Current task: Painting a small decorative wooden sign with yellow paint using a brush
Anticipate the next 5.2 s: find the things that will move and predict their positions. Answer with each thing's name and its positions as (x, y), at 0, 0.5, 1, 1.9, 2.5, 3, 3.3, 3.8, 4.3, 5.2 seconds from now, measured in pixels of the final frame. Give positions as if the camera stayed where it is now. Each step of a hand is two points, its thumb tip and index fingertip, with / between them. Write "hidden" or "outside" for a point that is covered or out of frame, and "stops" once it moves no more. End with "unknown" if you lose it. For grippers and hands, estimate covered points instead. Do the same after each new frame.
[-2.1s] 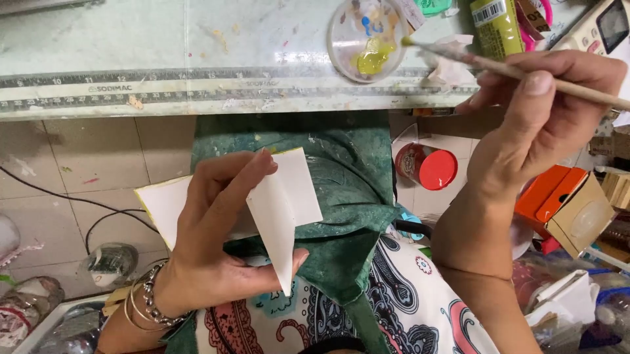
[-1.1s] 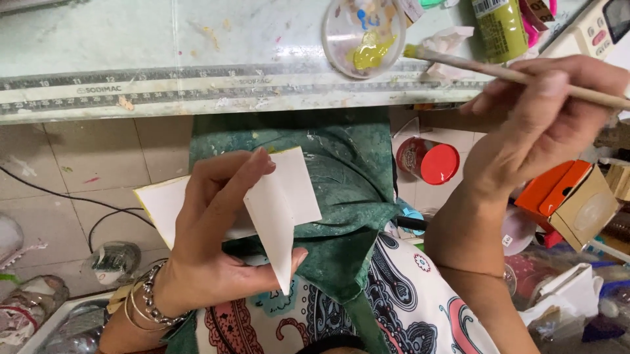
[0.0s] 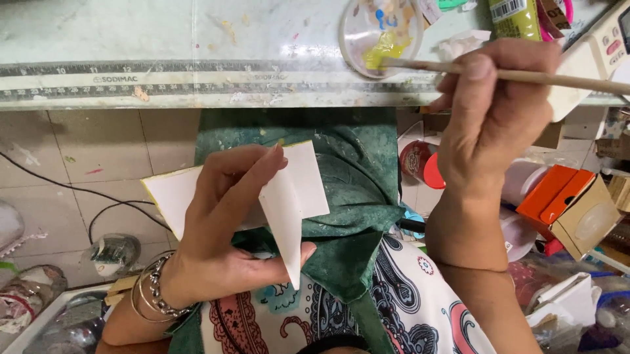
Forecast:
white and yellow wooden sign: (268, 197) (266, 195) (262, 195) (217, 215) (210, 216) (205, 216) (207, 216) (221, 212) (223, 209) (214, 209)
long wooden paintbrush: (512, 76) (513, 73) (489, 82) (388, 312) (387, 318) (404, 309) (388, 302) (422, 280) (458, 291) (423, 297)
left hand: (311, 245)/(277, 159) (309, 246)/(269, 160) (313, 243)/(260, 167) (320, 245)/(272, 198) (315, 243)/(264, 204) (313, 245)/(255, 204) (313, 241)/(260, 211) (329, 238)/(285, 214) (320, 229)/(283, 212) (328, 237)/(273, 208)
right hand: (489, 59)/(476, 63) (491, 58)/(481, 59) (483, 75)/(476, 67) (355, 310)/(362, 276) (355, 320)/(366, 291) (379, 282)/(382, 280) (350, 273)/(358, 263) (367, 223)/(365, 237) (418, 235)/(446, 254) (380, 265)/(396, 263)

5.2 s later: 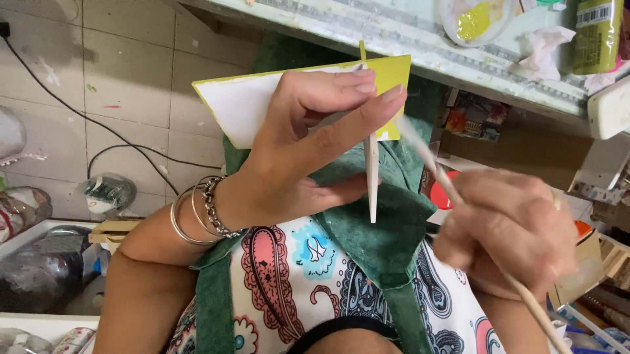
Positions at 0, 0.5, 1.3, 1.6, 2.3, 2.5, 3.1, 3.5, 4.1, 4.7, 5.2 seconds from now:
white and yellow wooden sign: (310, 106) (309, 103) (311, 105) (308, 104) (307, 106) (307, 101) (295, 97) (293, 85) (374, 68) (376, 112) (336, 111)
long wooden paintbrush: (482, 241) (462, 240) (490, 216) (477, 229) (464, 219) (458, 247) (485, 240) (556, 237) (560, 244) (438, 227) (480, 229)
left hand: (399, 169)/(389, 102) (395, 173)/(385, 95) (397, 171)/(386, 100) (399, 166)/(385, 99) (403, 166)/(382, 96) (401, 169)/(384, 91) (396, 160)/(377, 93) (387, 137)/(413, 119) (366, 183)/(418, 175) (346, 250)/(314, 218) (280, 312)/(311, 242)
right hand: (443, 207)/(458, 209) (433, 214)/(437, 215) (468, 184)/(466, 189) (459, 204)/(447, 209) (439, 175)/(434, 177) (454, 220)/(438, 226) (483, 227)/(477, 236) (407, 220)/(482, 228) (425, 216)/(453, 236) (358, 267)/(364, 245) (452, 220)/(453, 208)

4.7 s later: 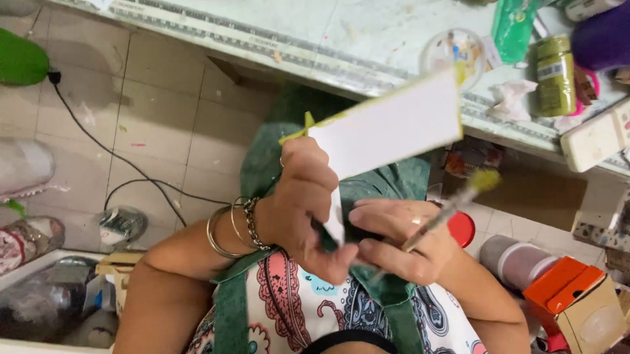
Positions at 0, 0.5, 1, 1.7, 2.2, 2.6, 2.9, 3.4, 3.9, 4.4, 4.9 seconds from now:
white and yellow wooden sign: (374, 133) (343, 128) (352, 130) (350, 123) (348, 121) (347, 123) (348, 122) (350, 119) (345, 111) (350, 112) (351, 109)
long wooden paintbrush: (428, 226) (462, 226) (423, 223) (512, 201) (418, 228) (368, 231) (368, 234) (380, 229) (487, 199) (383, 237) (518, 187)
left hand: (351, 245)/(324, 215) (297, 278)/(321, 236) (309, 255)/(325, 239) (313, 246)/(311, 235) (305, 247)/(318, 231) (299, 247)/(317, 234) (298, 243)/(314, 232) (298, 236)/(307, 229) (295, 225)/(300, 223) (287, 234)/(312, 227) (302, 213)/(305, 219)
right hand: (361, 264)/(366, 243) (439, 220)/(440, 210) (389, 209)/(393, 195) (502, 174)/(509, 171) (397, 213)/(399, 204) (349, 228)/(356, 219) (347, 251)/(352, 226) (358, 241)/(369, 228) (479, 169)/(488, 174) (382, 190)/(382, 211) (500, 153)/(513, 154)

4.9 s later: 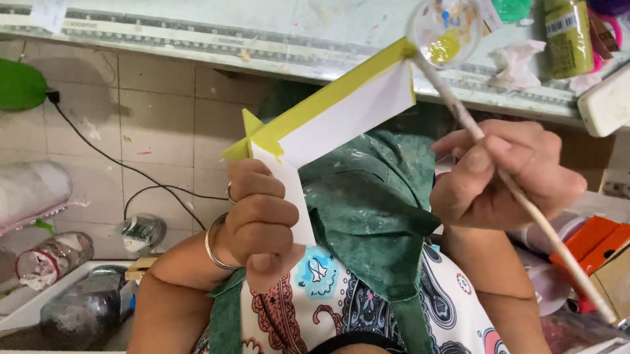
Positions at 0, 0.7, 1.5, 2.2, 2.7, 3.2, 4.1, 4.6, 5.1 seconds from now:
long wooden paintbrush: (512, 187) (563, 64) (416, 233) (394, 241) (510, 183) (364, 244) (496, 167) (420, 227) (497, 172)
left hand: (279, 235)/(284, 238) (281, 226)/(270, 233) (256, 247)/(285, 235) (260, 255)/(283, 240) (277, 240)/(286, 239) (256, 249)/(285, 237) (260, 249)/(285, 239) (254, 251)/(283, 239) (248, 248)/(276, 240)
right hand: (491, 147)/(503, 150) (560, 51)/(553, 60) (393, 206)/(404, 203) (359, 206)/(362, 209) (489, 145)/(501, 151) (356, 202)/(354, 213) (471, 139)/(481, 144) (381, 207)/(379, 204) (487, 153)/(493, 152)

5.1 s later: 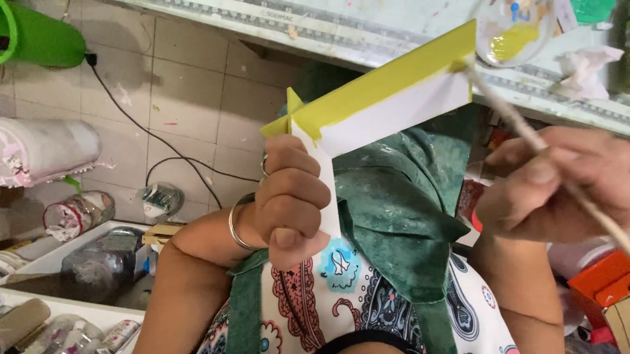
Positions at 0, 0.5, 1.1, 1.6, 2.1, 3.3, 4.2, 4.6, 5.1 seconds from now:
white and yellow wooden sign: (369, 96) (379, 99) (380, 105) (378, 102) (368, 103) (364, 100) (370, 99) stops
long wooden paintbrush: (561, 179) (470, 220) (438, 247) (589, 174) (627, 60) (458, 242) (550, 215) (455, 252) (543, 217)
left hand: (286, 223)/(309, 220) (291, 226)/(315, 221) (289, 227)/(315, 222) (307, 228)/(311, 223) (304, 207)/(300, 215) (276, 220)/(305, 216) (278, 220)/(306, 217) (280, 222)/(308, 219) (283, 219)/(309, 217)
right hand: (553, 157)/(560, 157) (429, 188)/(444, 191) (410, 202)/(451, 216) (606, 150)/(548, 175) outside/(629, 69) (417, 203)/(415, 207) (557, 172)/(537, 193) (423, 188)/(457, 210) (541, 168)/(531, 188)

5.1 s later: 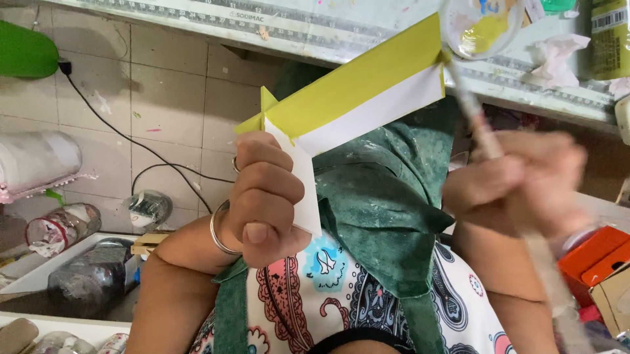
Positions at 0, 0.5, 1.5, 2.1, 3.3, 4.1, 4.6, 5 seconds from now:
white and yellow wooden sign: (343, 93) (341, 91) (338, 101) (350, 103) (354, 96) (365, 128) (360, 117) (357, 121)
long wooden paintbrush: (517, 202) (535, 175) (393, 231) (449, 214) (565, 170) outside (516, 115) (536, 156)
yellow-green paint bottle: (611, 35) (611, 35) (611, 35) (611, 35) (611, 35) outside (451, 149) (459, 150)
left hand: (258, 220)/(288, 216) (258, 219)/(288, 216) (254, 223)/(285, 216) (257, 226)/(290, 220) (266, 214)/(281, 212) (319, 145)/(335, 146) (354, 164)/(366, 128) (343, 137)/(376, 139)
right hand: (512, 154)/(504, 174) (531, 137)/(515, 164) (368, 194)/(381, 209) (417, 174)/(448, 189) (584, 155)/(532, 160) outside (439, 195)/(491, 127) (479, 178)/(485, 117)

